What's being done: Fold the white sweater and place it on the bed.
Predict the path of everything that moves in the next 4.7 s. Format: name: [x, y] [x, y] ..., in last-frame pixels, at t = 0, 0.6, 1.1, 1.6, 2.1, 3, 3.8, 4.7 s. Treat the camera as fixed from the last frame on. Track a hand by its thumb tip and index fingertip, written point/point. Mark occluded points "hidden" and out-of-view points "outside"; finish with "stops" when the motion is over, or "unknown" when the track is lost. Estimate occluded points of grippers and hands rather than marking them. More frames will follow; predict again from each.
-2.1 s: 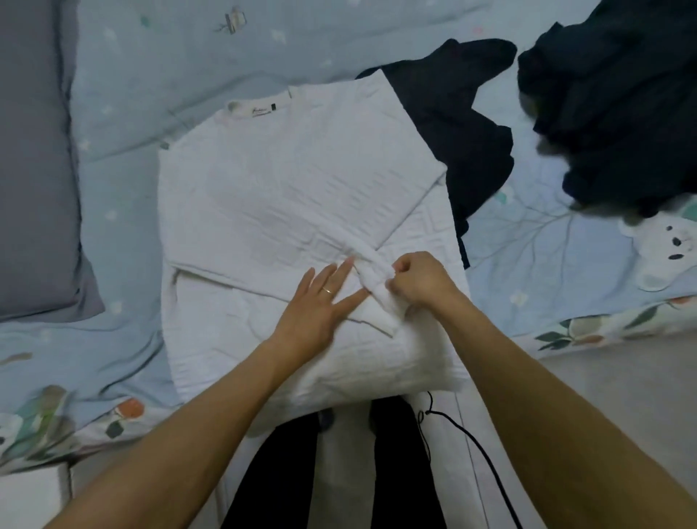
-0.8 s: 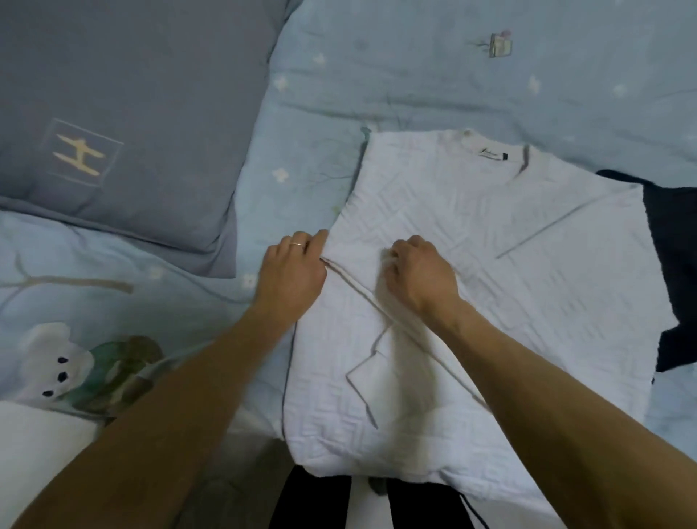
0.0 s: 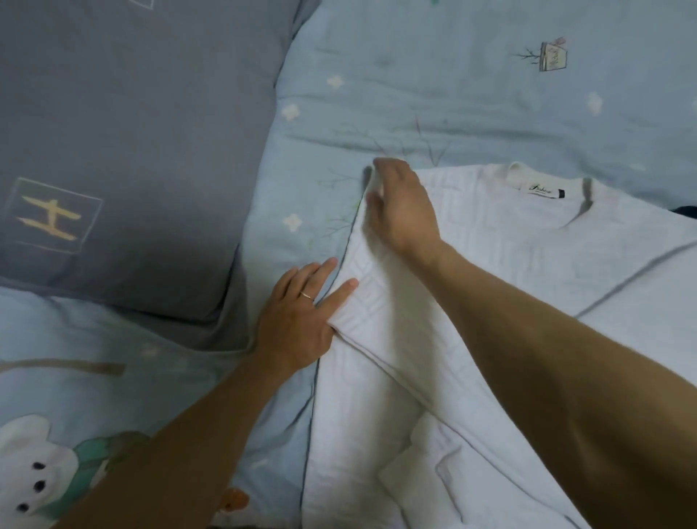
white sweater: [512, 273] [525, 369] [525, 369] [525, 369] [536, 409] outside [541, 307] [627, 370]
left hand: [319, 320]/[347, 278] [347, 323]/[366, 293] [468, 351]/[455, 301] [456, 517]/[425, 454] outside outside [385, 167]/[382, 166] [579, 258]/[548, 240]
right hand: [376, 196]/[379, 171] [423, 324]/[436, 280] [531, 425]/[555, 378] outside/[522, 496] outside outside [595, 211]/[587, 212] [694, 334]/[655, 313]

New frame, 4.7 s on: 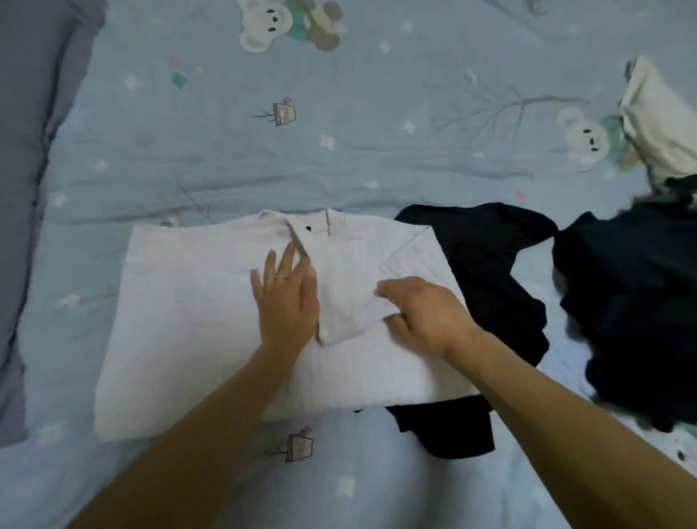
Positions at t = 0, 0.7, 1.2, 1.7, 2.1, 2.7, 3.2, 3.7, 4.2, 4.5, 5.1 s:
white sweater: [294, 360] [307, 331] [307, 331] [278, 361] hidden outside outside outside [95, 524] [72, 494] [97, 487]
left hand: [307, 271]/[306, 258] [358, 291]/[341, 259] [292, 393]/[288, 350] [197, 424]/[224, 391] outside outside/[201, 494] [368, 449]/[416, 455] [303, 468]/[327, 459] [41, 475]/[67, 454] [1, 448]/[31, 425] [6, 498]/[16, 491]
right hand: [386, 310]/[383, 298] [392, 312]/[393, 275] [367, 393]/[349, 353] [374, 411]/[359, 383] outside outside/[370, 497] [383, 508]/[393, 517] outside outside outside [92, 494]/[102, 445]

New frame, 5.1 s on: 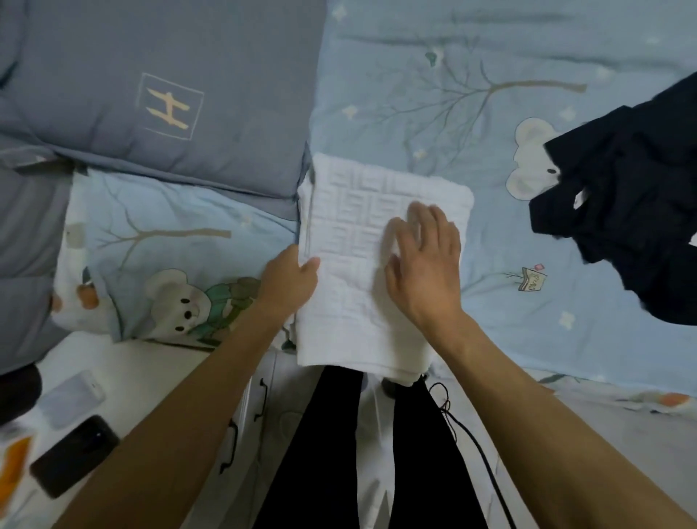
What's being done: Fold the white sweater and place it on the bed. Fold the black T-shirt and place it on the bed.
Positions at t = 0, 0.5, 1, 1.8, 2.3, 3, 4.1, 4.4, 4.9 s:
white sweater: [370, 267] [373, 264] [383, 266] [404, 128] [389, 134] [390, 141] stops
black T-shirt: [637, 180] [637, 180] [637, 180] [637, 180] [637, 180] [637, 180] [685, 167] outside outside
left hand: [313, 255]/[308, 257] [355, 238]/[352, 205] [332, 266]/[315, 253] [347, 105]/[334, 103] [334, 168]/[319, 174] [530, 244]/[538, 233] outside outside outside
right hand: [397, 261]/[399, 229] [388, 243]/[402, 206] [441, 265]/[450, 269] [481, 114]/[473, 123] [429, 209]/[426, 227] [692, 318]/[692, 311] outside outside outside

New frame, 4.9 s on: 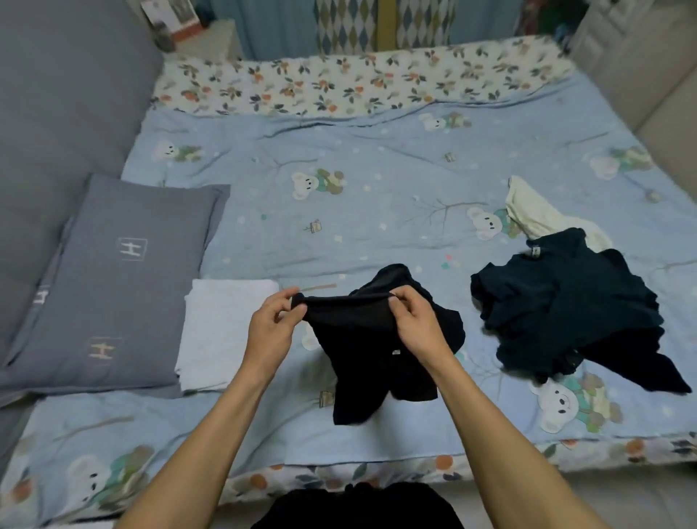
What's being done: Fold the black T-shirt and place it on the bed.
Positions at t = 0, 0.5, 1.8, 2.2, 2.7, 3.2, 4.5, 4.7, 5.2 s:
black T-shirt: [365, 338] [309, 318] [326, 269] [336, 241] [327, 272] [312, 259] [326, 248] [337, 270] [347, 320]
left hand: [301, 309]/[299, 321] [294, 243]/[281, 223] [287, 112]/[298, 109] [252, 109]/[263, 101] [282, 136]/[283, 148] [248, 126]/[226, 130] [226, 144]/[210, 179] [253, 186]/[231, 217] [246, 297]/[247, 293]
right hand: [390, 299]/[385, 305] [335, 185]/[334, 201] [298, 180]/[337, 172] [341, 148]/[337, 160] [296, 126]/[307, 131] [384, 167]/[376, 170] [435, 187]/[426, 181] [460, 203]/[449, 200] [512, 281]/[486, 275]

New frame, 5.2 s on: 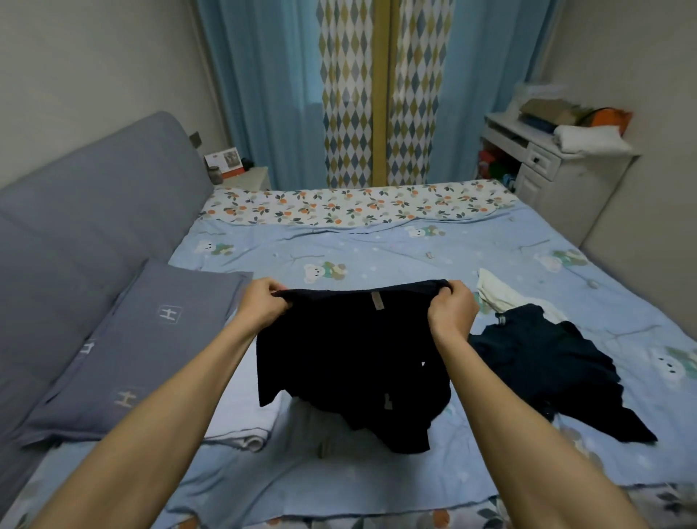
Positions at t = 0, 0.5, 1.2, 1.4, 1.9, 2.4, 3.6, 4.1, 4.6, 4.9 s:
black T-shirt: [348, 349] [355, 378] outside outside [385, 453] [376, 411] [387, 415] [398, 404] [410, 415] [402, 405]
left hand: [285, 306]/[287, 301] [242, 320]/[260, 303] [274, 465]/[284, 444] [296, 490]/[304, 472] [304, 362]/[307, 358] [329, 329]/[328, 337] [413, 360]/[422, 347] [435, 365]/[436, 360] [439, 357]/[435, 347] [416, 358]/[423, 368]
right hand: [451, 293]/[437, 293] [471, 319]/[465, 318] [612, 474]/[613, 479] [583, 496]/[583, 499] [459, 368]/[463, 374] [418, 326]/[429, 337] [432, 367]/[437, 366] [448, 359]/[460, 366] [472, 375]/[479, 374] [438, 361]/[436, 360]

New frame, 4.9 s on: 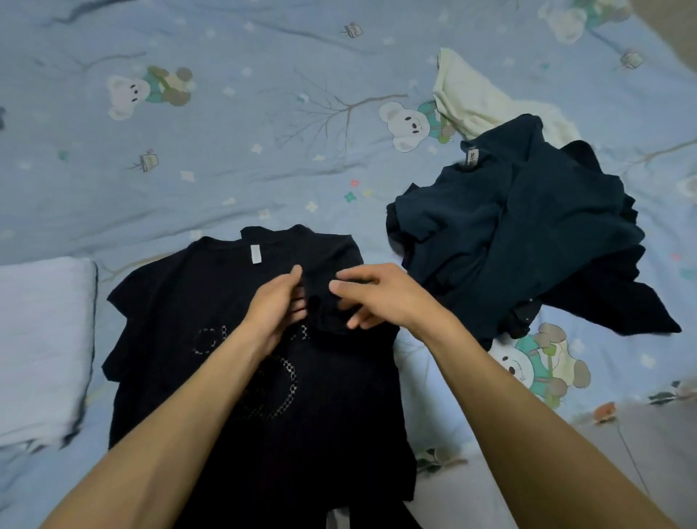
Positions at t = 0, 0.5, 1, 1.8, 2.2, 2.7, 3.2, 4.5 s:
black T-shirt: [267, 382] [259, 403] [258, 405] [265, 371] [265, 361] [263, 368] [252, 386] [239, 385]
left hand: [304, 267]/[320, 280] [275, 317]/[276, 316] [282, 350]/[278, 350] [300, 294]/[283, 298] [298, 286]/[278, 290] [270, 296]/[264, 301] [90, 364]/[93, 382] [112, 402]/[128, 379]
right hand: [333, 287]/[333, 281] [366, 357]/[366, 350] [391, 374]/[391, 367] [328, 261]/[325, 259] [329, 253]/[336, 245] [328, 263]/[326, 256] [198, 337]/[202, 337] [202, 332]/[200, 330]

